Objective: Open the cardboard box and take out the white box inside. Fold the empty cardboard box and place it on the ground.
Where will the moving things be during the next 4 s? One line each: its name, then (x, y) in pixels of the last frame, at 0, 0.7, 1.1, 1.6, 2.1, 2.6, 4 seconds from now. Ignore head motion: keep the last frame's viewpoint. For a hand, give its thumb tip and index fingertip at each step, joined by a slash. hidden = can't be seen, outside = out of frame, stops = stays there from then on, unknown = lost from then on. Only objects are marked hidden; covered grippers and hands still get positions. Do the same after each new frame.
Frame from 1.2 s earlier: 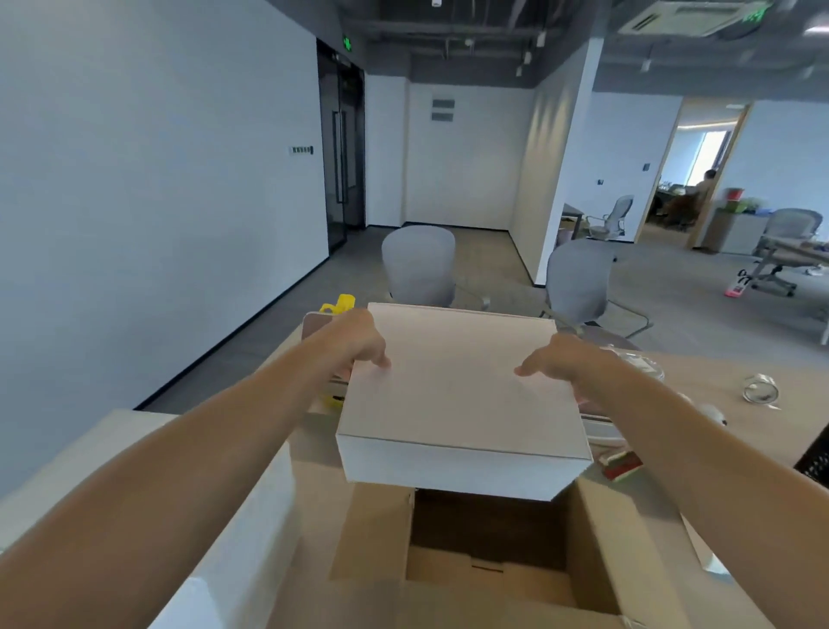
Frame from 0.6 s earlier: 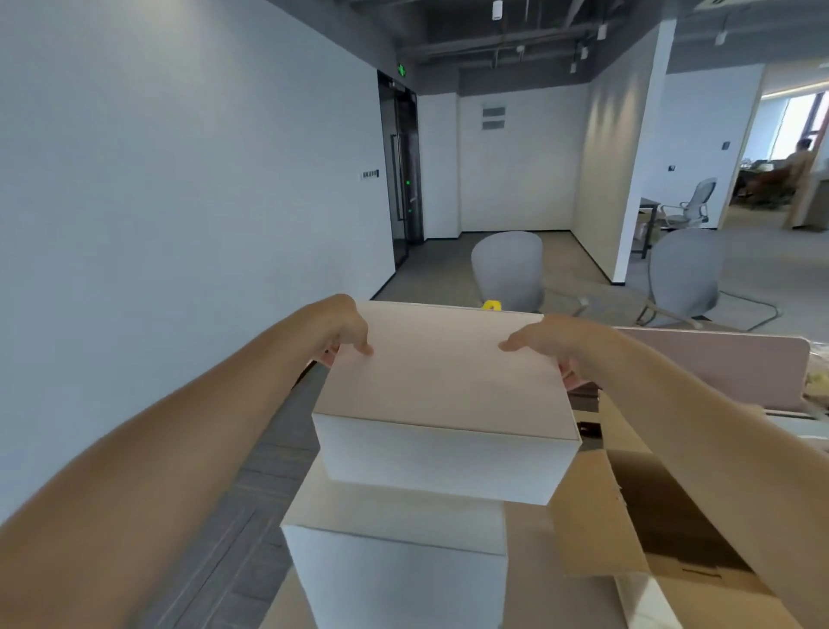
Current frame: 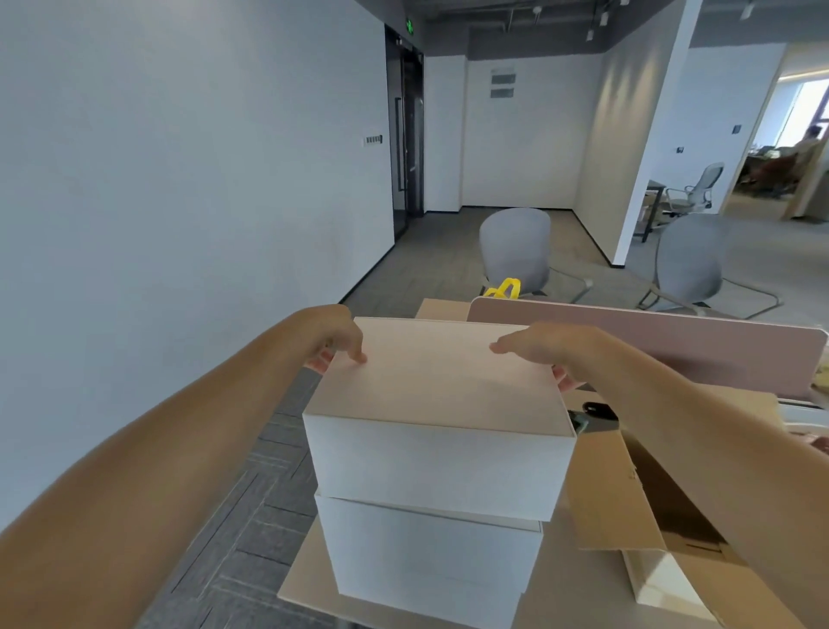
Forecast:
brown cardboard box: (680, 519) (680, 519) (680, 519) (686, 535) (700, 529) (696, 532) (683, 535)
left hand: (362, 364)/(353, 348) (596, 308)/(589, 292) (674, 437)/(641, 425) (670, 489)/(579, 465) (714, 484)/(692, 431) (787, 530)/(742, 497) (685, 447)/(670, 426)
right hand: (490, 345)/(508, 353) (587, 335)/(597, 339) (798, 475)/(797, 470) outside outside (805, 552)/(781, 511) (779, 476)/(769, 448)

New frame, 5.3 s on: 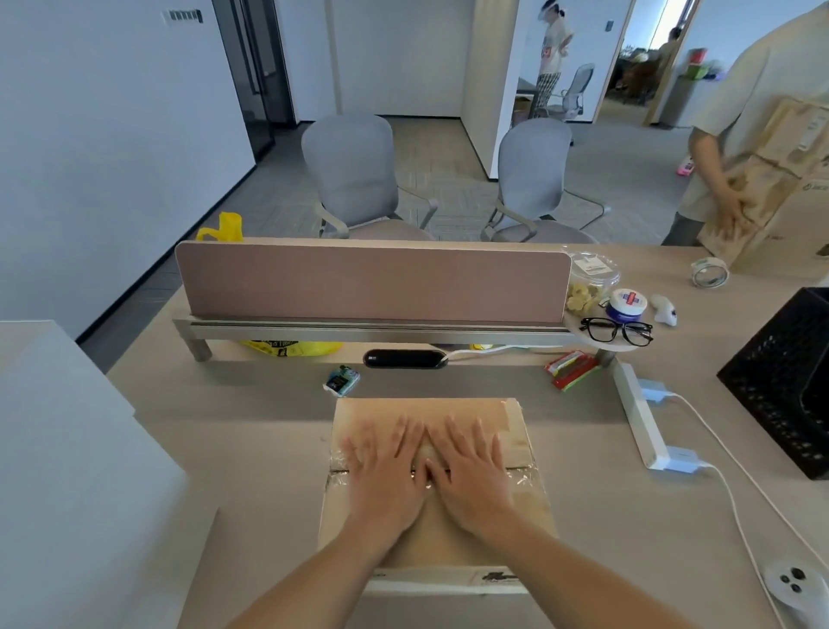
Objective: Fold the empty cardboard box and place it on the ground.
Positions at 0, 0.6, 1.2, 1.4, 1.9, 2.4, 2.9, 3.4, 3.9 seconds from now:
brown cardboard box: (434, 490) (434, 493) (431, 568) outside outside hidden hidden outside outside
left hand: (420, 456)/(415, 420) (362, 460)/(337, 425) (330, 528)/(300, 484) (300, 603)/(281, 543) outside unknown
right hand: (432, 455)/(432, 419) (478, 460)/(502, 416) (480, 516)/(507, 457) (468, 598)/(502, 516) outside outside outside outside outside

